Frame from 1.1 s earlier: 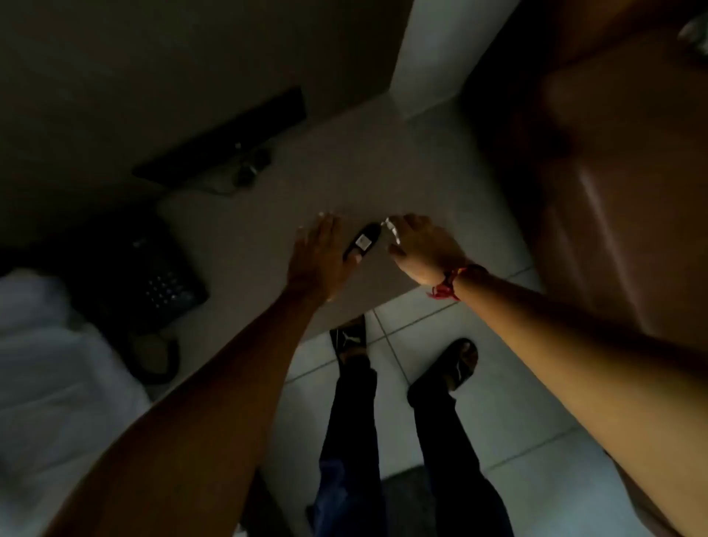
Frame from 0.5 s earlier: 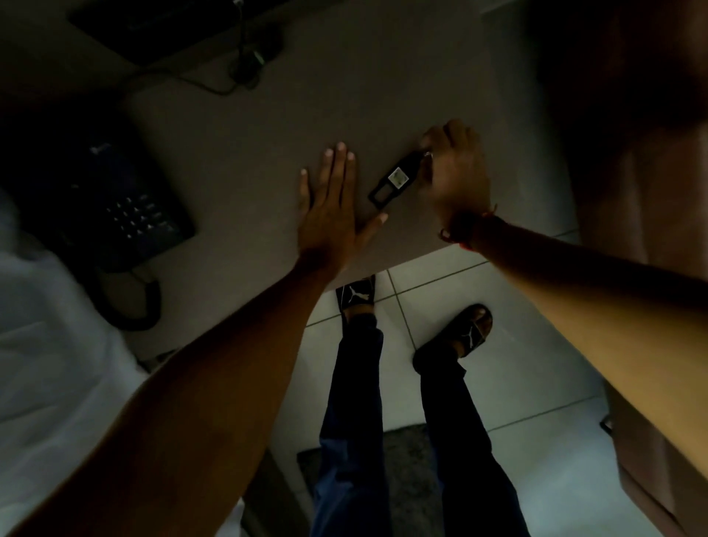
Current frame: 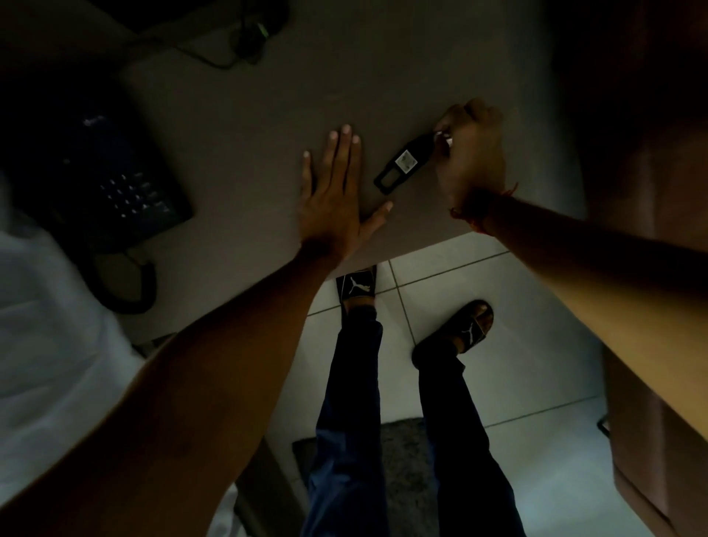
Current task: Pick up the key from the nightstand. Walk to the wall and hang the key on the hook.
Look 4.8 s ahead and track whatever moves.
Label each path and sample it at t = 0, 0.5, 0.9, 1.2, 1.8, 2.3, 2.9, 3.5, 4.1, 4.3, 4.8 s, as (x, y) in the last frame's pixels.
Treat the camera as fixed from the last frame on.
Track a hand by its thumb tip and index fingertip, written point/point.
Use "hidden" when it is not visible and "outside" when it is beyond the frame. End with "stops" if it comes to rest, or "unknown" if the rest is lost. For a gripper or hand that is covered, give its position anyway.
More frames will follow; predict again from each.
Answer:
key with black fob: (410, 159) (448, 123) hidden hidden hidden hidden hidden hidden hidden hidden hidden
left hand: (389, 199)/(347, 140) (393, 195)/(342, 116) unknown
right hand: (440, 137)/(443, 121) (469, 99)/(459, 98) unknown

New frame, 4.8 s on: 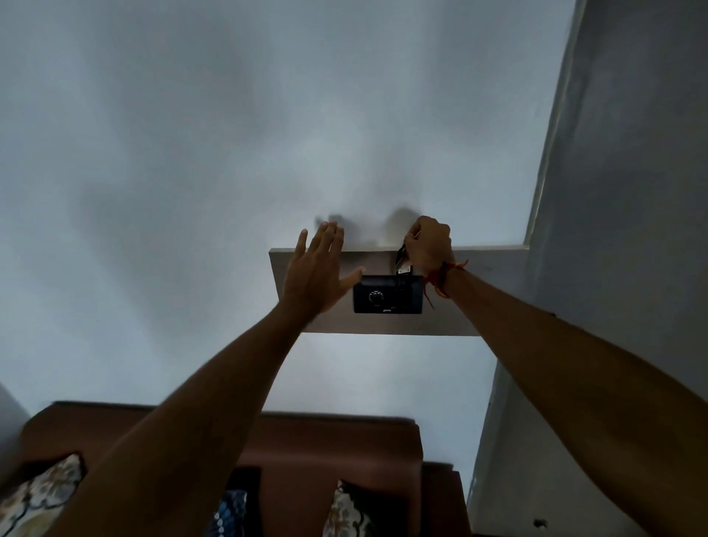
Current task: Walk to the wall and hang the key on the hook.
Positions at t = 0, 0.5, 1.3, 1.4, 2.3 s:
key with black fob: (402, 260) (402, 273) (396, 275) stops
left hand: (360, 268)/(335, 229) (367, 267)/(347, 226) (370, 277)/(348, 240) stops
right hand: (415, 237)/(415, 237) (405, 258)/(410, 254) (417, 280)/(403, 262) (414, 281)/(399, 259) (409, 273)/(397, 264)

